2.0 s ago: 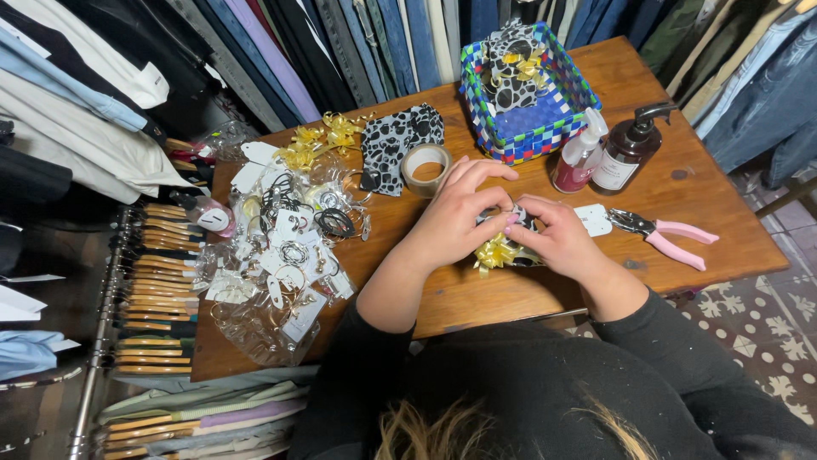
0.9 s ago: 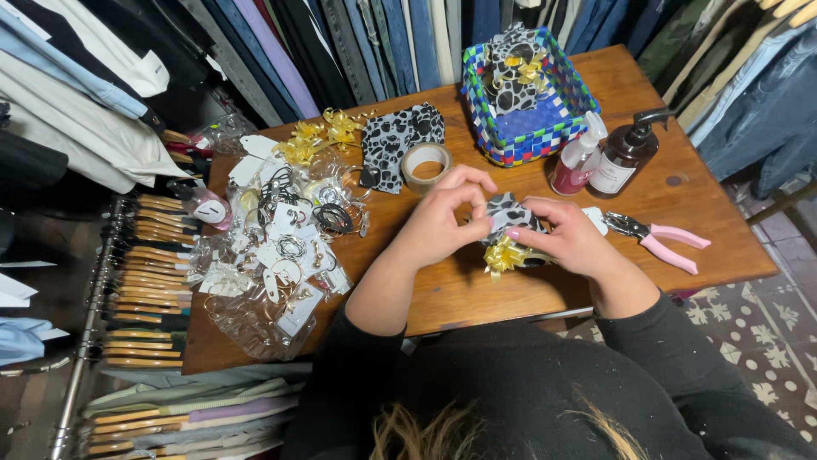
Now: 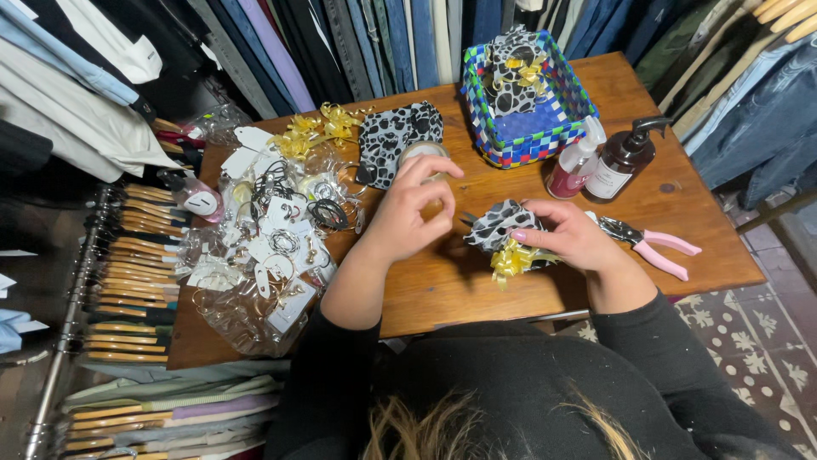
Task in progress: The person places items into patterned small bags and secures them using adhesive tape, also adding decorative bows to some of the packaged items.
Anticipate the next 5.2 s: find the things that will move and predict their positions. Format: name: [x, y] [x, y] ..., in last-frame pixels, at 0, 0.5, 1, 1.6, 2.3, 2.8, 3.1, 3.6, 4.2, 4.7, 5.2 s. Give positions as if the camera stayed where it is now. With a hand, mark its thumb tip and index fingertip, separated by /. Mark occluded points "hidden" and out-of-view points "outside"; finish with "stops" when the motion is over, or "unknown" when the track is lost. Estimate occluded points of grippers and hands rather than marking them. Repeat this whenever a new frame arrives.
spotted gift bag with gold bow: [508, 235] [502, 228] [504, 229] [500, 234] [494, 231] [488, 227] [486, 225] [497, 216] [471, 245] [474, 244] [473, 226]
left hand: [450, 215]/[447, 216] [458, 188]/[462, 193] [501, 223]/[491, 218] [506, 226]/[499, 217] [488, 201]/[476, 206] [490, 214]/[487, 214] [490, 215]/[487, 217] [478, 227]/[471, 223] [471, 236]/[466, 238] [469, 237]/[466, 239] [466, 211]/[465, 215]
right hand: [509, 235]/[516, 236] [512, 229]/[513, 228] [509, 229]/[512, 230] [505, 232]/[506, 231] [500, 230]/[501, 229] [495, 230]/[495, 208] [494, 225]/[494, 210] [519, 204]/[516, 201] [497, 228]/[494, 227] [492, 235]/[491, 236] [508, 223]/[496, 216]

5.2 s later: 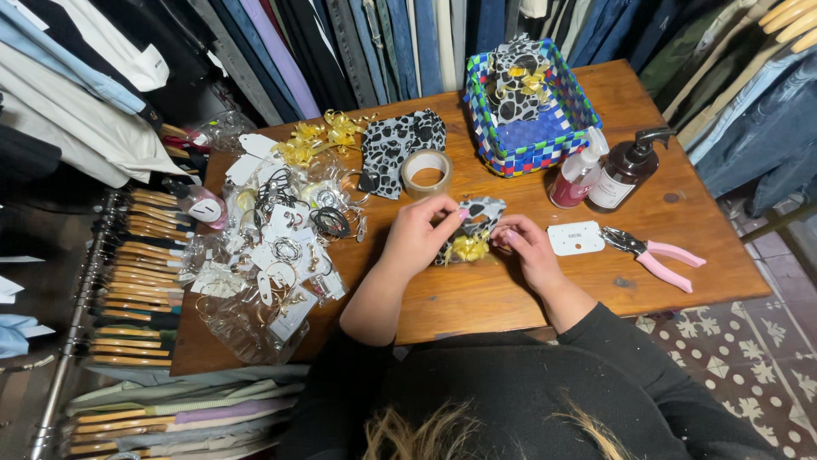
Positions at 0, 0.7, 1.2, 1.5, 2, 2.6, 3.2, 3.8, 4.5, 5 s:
spotted gift bag with gold bow: [470, 233] [530, 87] [525, 106] [526, 118] [546, 131] [524, 101] stops
spotted gift bag: [383, 160] [383, 160] [383, 160] [383, 160] [383, 160] [383, 160] [383, 160] [381, 164] [420, 239] [414, 283]
left hand: [463, 218]/[462, 221] [524, 57]/[523, 60] [503, 76]/[497, 60] [499, 115]/[500, 109] [525, 141]/[541, 122] [503, 95]/[497, 89] [426, 104]/[416, 101] [370, 159]/[357, 143] [402, 242]/[402, 235] [404, 290]/[396, 287]
right hand: [507, 229]/[495, 221] [473, 251]/[473, 243] [475, 253]/[475, 245] [468, 253]/[469, 248] [471, 259]/[471, 250] [475, 255]/[475, 249] [480, 254]/[480, 255] [478, 262]/[476, 260] [445, 224]/[446, 200] [430, 255]/[432, 254]

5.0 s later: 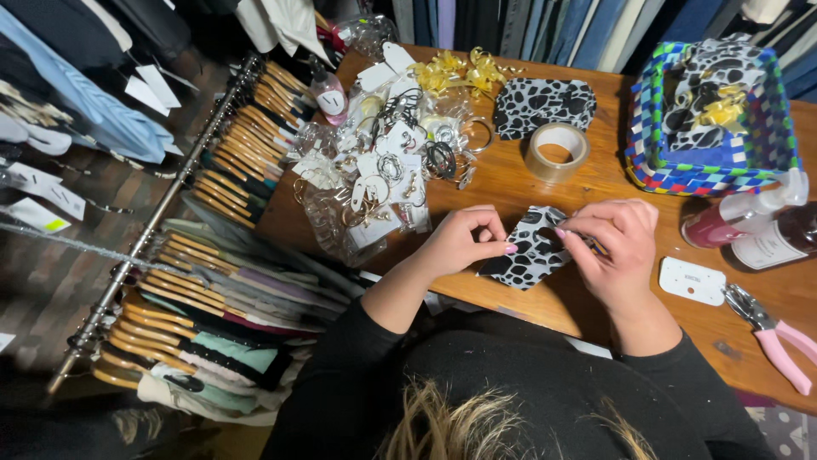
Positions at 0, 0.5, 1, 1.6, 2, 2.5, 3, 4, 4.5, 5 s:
spotted gift bag: [530, 248] [469, 270] [391, 228] [336, 203] [406, 175] [503, 173] [549, 196] [582, 230] [589, 236] [580, 263]
white earring card: hidden hidden hidden [396, 147] [470, 156] [552, 228] hidden hidden hidden hidden
left hand: [510, 251]/[502, 245] [478, 244]/[482, 248] [399, 212]/[404, 216] [336, 203]/[333, 203] [415, 183]/[400, 187] [533, 205]/[534, 201] [578, 230]/[581, 228] [563, 209]/[558, 212] [582, 233]/[589, 240] [564, 245]/[557, 270]
right hand: [560, 228]/[562, 228] [488, 261]/[487, 256] [413, 245]/[426, 247] [404, 149]/[403, 134] [491, 151]/[498, 140] [562, 216]/[567, 211] [579, 218]/[590, 212] [590, 237]/[594, 231] [602, 220]/[605, 214] [604, 229]/[611, 235]

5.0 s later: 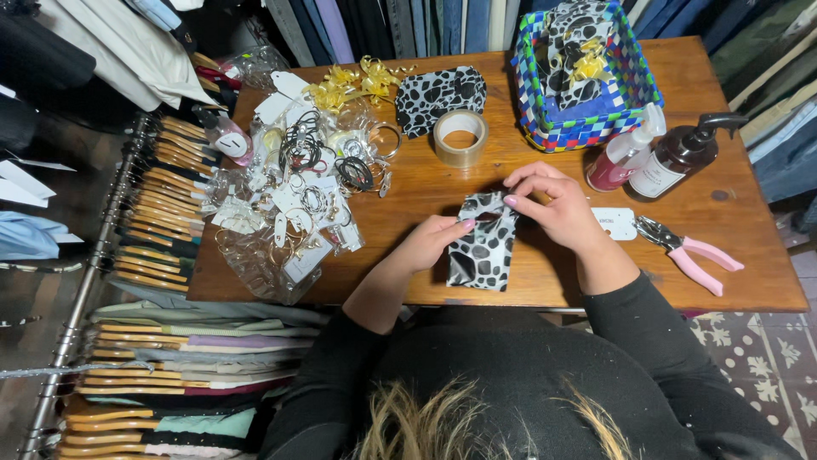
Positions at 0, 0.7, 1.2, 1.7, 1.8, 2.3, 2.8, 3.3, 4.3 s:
spotted gift bag: [484, 240] [466, 245] [450, 255] stops
roll of clear tape: [460, 138] [459, 141] [452, 183] [472, 203] [476, 202] [481, 193] [482, 193] [478, 192] [488, 190]
left hand: [474, 225]/[475, 250] [465, 237]/[454, 216] [475, 211]/[435, 149] [479, 218]/[479, 202] [470, 208]/[475, 197] [455, 203]/[457, 197] [451, 198]/[446, 207] [468, 196]/[467, 173] [473, 191]/[470, 181]
right hand: [506, 200]/[514, 204] [464, 165]/[467, 151] [474, 203]/[451, 166] [491, 235]/[475, 194] [491, 230]/[477, 190] [478, 222]/[476, 181] [474, 219]/[474, 184] [482, 221]/[477, 180] [484, 218]/[486, 183]

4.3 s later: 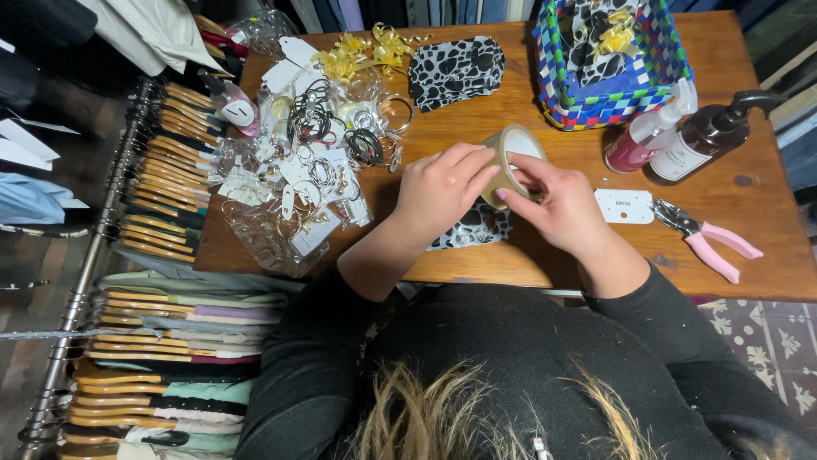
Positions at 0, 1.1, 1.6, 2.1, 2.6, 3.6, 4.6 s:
roll of clear tape: [511, 166] [470, 157] [474, 159] [491, 174] [497, 172] stops
blue thread snips: hidden [517, 182] [558, 146] [524, 119] [540, 112] [527, 125] [537, 120]
left hand: [495, 167]/[492, 156] [482, 110]/[476, 115] [477, 120]/[474, 126] [486, 132]/[484, 136] [496, 140]/[489, 137] [497, 129]/[493, 132] [492, 132]/[490, 132]
right hand: [503, 196]/[507, 159] [522, 203]/[531, 177] [541, 165]/[547, 156] [488, 145]/[488, 133] [499, 132]/[511, 116] [522, 139]/[535, 123] [511, 153]/[512, 119]

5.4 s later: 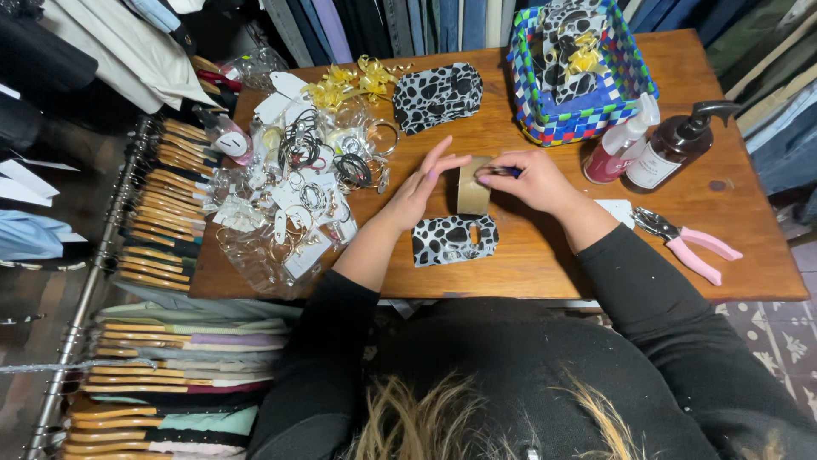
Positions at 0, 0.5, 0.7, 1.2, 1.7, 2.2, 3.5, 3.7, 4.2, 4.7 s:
roll of clear tape: [475, 185] [471, 187] [473, 185] [490, 159] [482, 159] stops
blue thread snips: [502, 171] [506, 193] [513, 186] [486, 174] [502, 192] [544, 186] hidden hidden hidden hidden
piece of clear tape: hidden hidden hidden hidden [481, 225] [484, 201] [487, 193] [485, 193] [488, 196] [477, 196]
left hand: [432, 168]/[463, 149] [432, 170]/[450, 140] [431, 166]/[452, 139] [437, 170]/[430, 125] [497, 238]/[441, 122] [465, 198]/[459, 143] [479, 186]/[485, 181] [480, 186]/[488, 183] [475, 192]/[493, 197] [464, 186]/[488, 190]
right hand: [478, 182]/[477, 174] [482, 204]/[480, 176] [484, 203]/[495, 178] [490, 185]/[487, 165] [497, 206]/[477, 210] [504, 197]/[509, 193] [492, 205]/[486, 207] [486, 205]/[487, 199] [489, 182]/[495, 174] [483, 197]/[486, 192]

